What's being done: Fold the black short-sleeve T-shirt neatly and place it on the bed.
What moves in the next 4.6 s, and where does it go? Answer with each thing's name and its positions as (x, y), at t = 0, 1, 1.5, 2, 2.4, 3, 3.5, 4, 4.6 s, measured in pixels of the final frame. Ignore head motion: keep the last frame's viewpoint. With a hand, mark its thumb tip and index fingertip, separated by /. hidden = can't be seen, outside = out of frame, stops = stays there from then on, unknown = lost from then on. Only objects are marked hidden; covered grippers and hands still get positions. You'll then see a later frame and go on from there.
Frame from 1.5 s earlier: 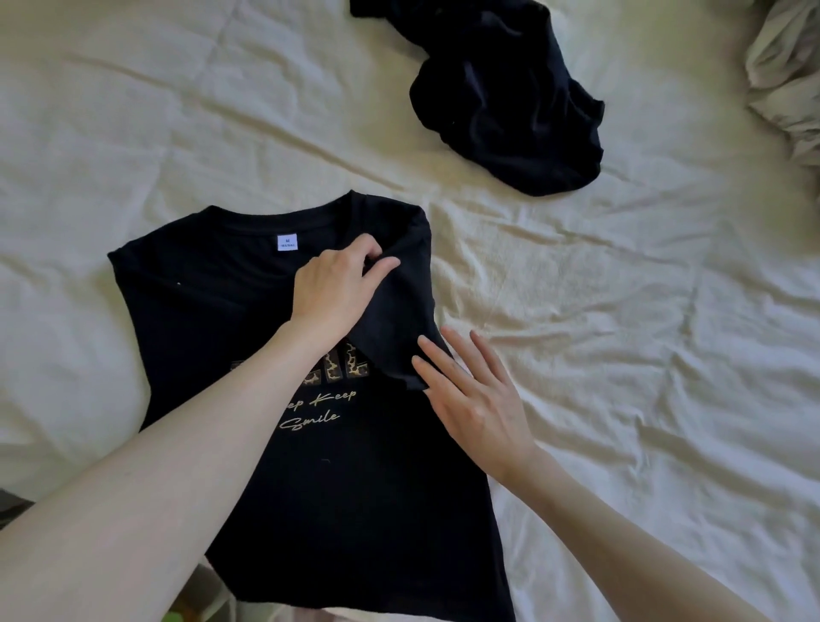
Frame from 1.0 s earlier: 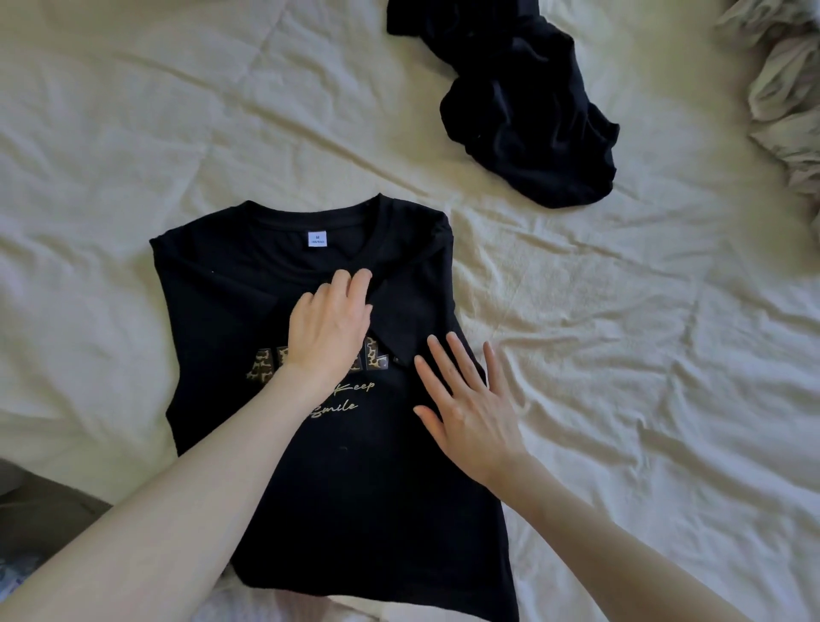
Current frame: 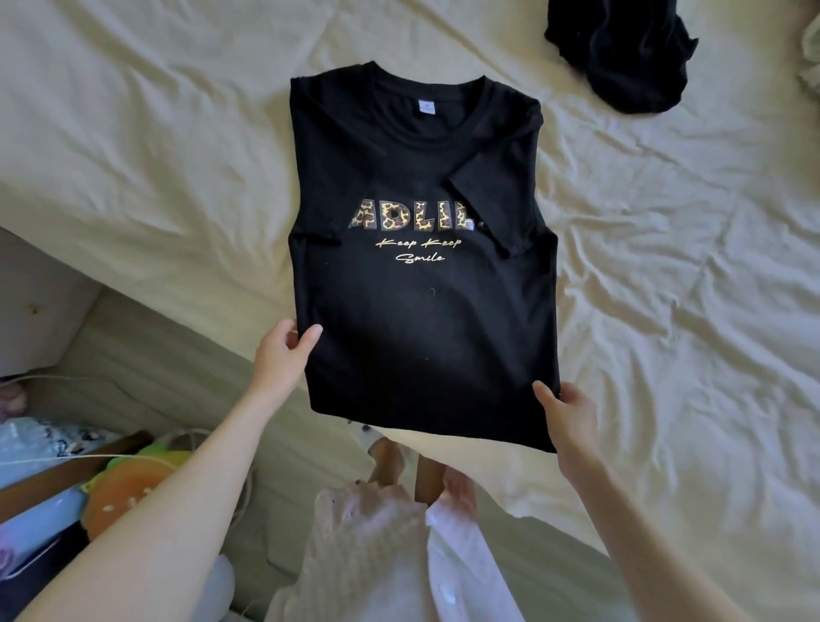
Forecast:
black short-sleeve T-shirt: (425, 263) (426, 268) (429, 181) (425, 178) (427, 166) (425, 166) (426, 167) (428, 165) (501, 156)
left hand: (318, 327)/(309, 345) (272, 361)/(272, 358) (284, 128)/(276, 127) (296, 107)/(281, 79) (258, 60)/(268, 89) (300, 160)/(285, 169) (289, 226)/(282, 232) (306, 230)/(309, 238) (529, 241)/(533, 231)
right hand: (538, 384)/(535, 399) (591, 372)/(596, 380) (578, 143)/(574, 143) (560, 121)/(576, 107) (575, 102)/(577, 107) (551, 179)/(547, 192) (554, 227)/(554, 239) (429, 277)/(426, 241) (576, 202)/(551, 219)

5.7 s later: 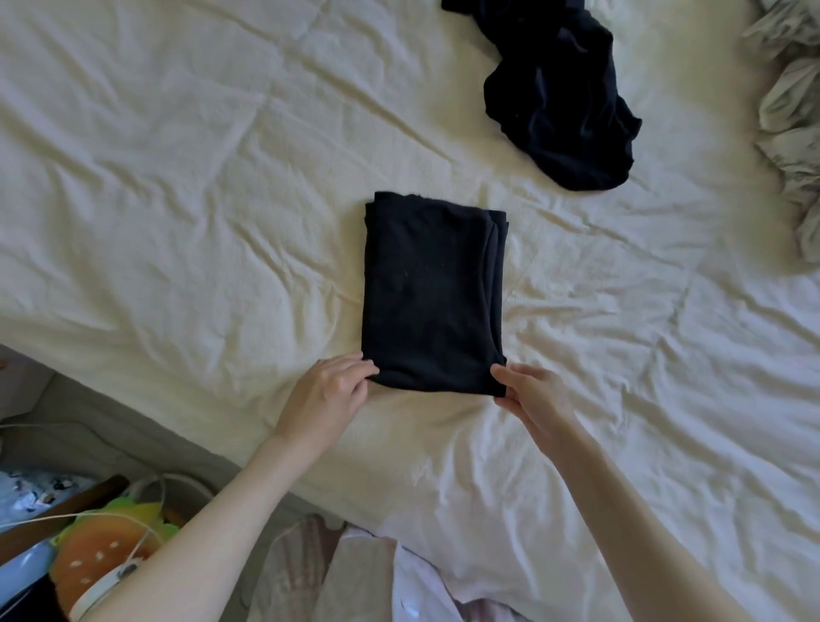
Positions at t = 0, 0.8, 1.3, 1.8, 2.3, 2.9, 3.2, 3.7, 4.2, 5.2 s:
black short-sleeve T-shirt: (433, 295) (428, 275) (431, 275) (435, 444) outside outside outside outside outside outside
left hand: (356, 389)/(373, 373) (370, 254)/(366, 254) (372, 264)/(375, 269) (349, 422)/(352, 417) outside outside outside outside outside outside
right hand: (492, 369)/(486, 376) (482, 258)/(486, 266) (474, 267)/(480, 284) (514, 448)/(508, 441) outside outside outside outside outside outside

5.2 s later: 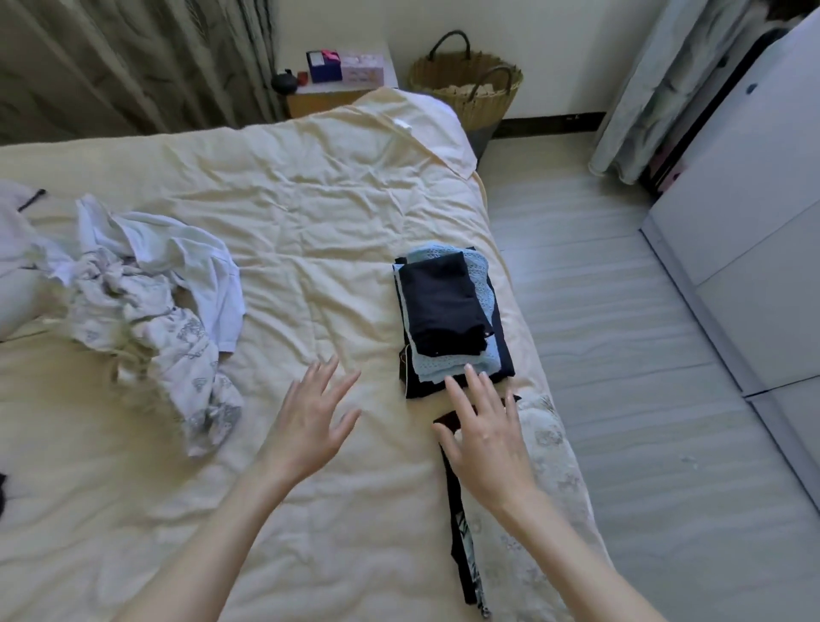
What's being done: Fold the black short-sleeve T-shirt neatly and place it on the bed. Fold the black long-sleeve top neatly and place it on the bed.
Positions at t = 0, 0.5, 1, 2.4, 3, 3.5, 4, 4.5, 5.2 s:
black long-sleeve top: (3, 492) (3, 492) (3, 492) (3, 492) outside outside outside outside outside
left hand: (357, 406)/(354, 362) outside unknown
right hand: (439, 416)/(449, 367) outside unknown

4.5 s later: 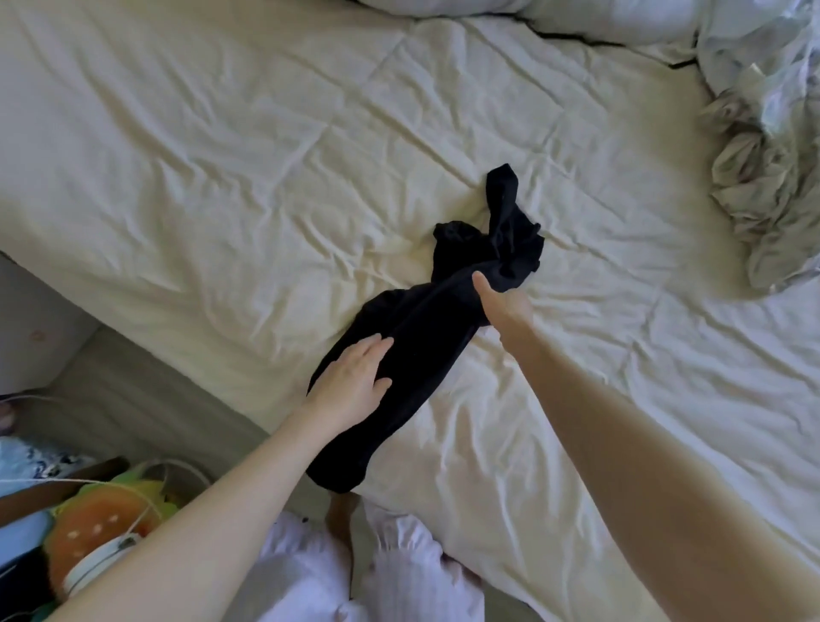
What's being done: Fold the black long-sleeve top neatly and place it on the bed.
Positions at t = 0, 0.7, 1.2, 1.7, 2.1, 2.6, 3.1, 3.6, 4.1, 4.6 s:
black long-sleeve top: (423, 333) (483, 365) (468, 356) (468, 359) (468, 365) (492, 349) (398, 183) (308, 332) (403, 191) hidden
left hand: (390, 374)/(389, 327) (467, 332)/(475, 284) (393, 273)/(381, 256) (334, 404)/(332, 398) (333, 371)/(325, 377) (284, 230)/(290, 242) unknown
right hand: (475, 273)/(490, 304) (599, 388)/(611, 392) (592, 367)/(607, 350) (397, 434)/(395, 414) (351, 432)/(363, 396) (425, 360)/(414, 343) outside (352, 264)/(394, 287) unknown

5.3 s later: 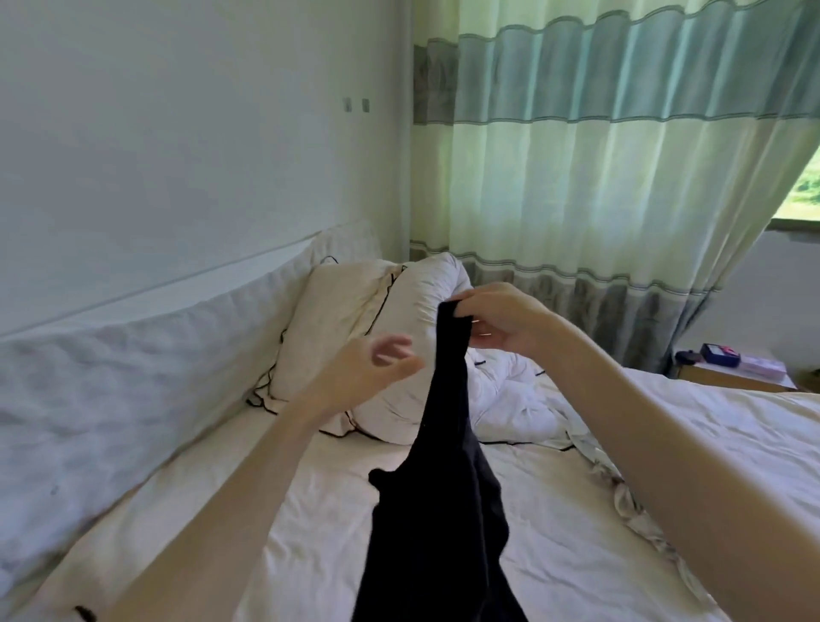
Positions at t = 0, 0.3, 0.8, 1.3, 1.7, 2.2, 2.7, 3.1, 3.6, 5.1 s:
black long-sleeve top: (436, 500) (430, 480) (402, 498) (401, 513) (403, 482) (430, 458) (427, 486) (440, 511) outside (414, 608)
left hand: (422, 361)/(419, 346) (428, 332)/(422, 339) (408, 350)/(415, 352) (409, 383)/(412, 379) (324, 323)/(321, 321) (330, 350)/(337, 349) (329, 368)/(340, 366) (308, 441)/(324, 436) (249, 546)/(244, 562) (365, 473)/(358, 473)
right hand: (451, 318)/(443, 310) (436, 313)/(433, 308) (427, 355)/(428, 349) (454, 375)/(440, 374) (496, 409)/(489, 409) (518, 326)/(520, 321) (534, 358)/(544, 364) (548, 410)/(540, 410) (607, 513)/(609, 525) (474, 492)/(479, 499)

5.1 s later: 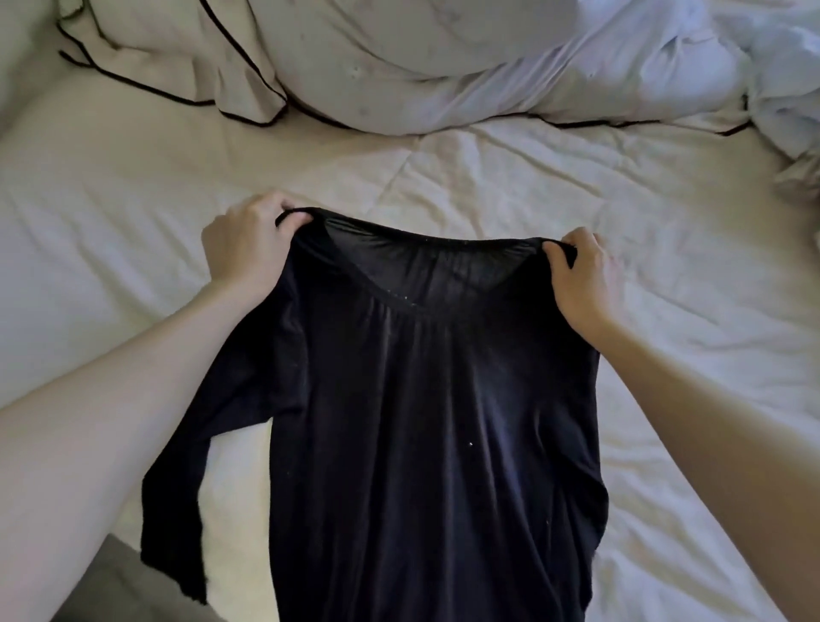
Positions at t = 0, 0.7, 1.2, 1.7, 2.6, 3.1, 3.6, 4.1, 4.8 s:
black long-sleeve top: (423, 430) (417, 461) (393, 470) (386, 461) (384, 478) (403, 462) (385, 431) (386, 444) (395, 447)
left hand: (303, 204)/(290, 205) (281, 474)/(277, 475) (209, 472)/(210, 481) (160, 604)/(170, 592) outside outside/(228, 590) (423, 599)/(426, 527) (428, 601)/(426, 528) (410, 609)/(422, 542)
right hand: (554, 236)/(559, 248) (416, 553)/(426, 501) (408, 561)/(429, 508) outside/(403, 579) outside/(393, 619) outside/(532, 618) (659, 566)/(642, 555) (768, 481)/(762, 470) outside

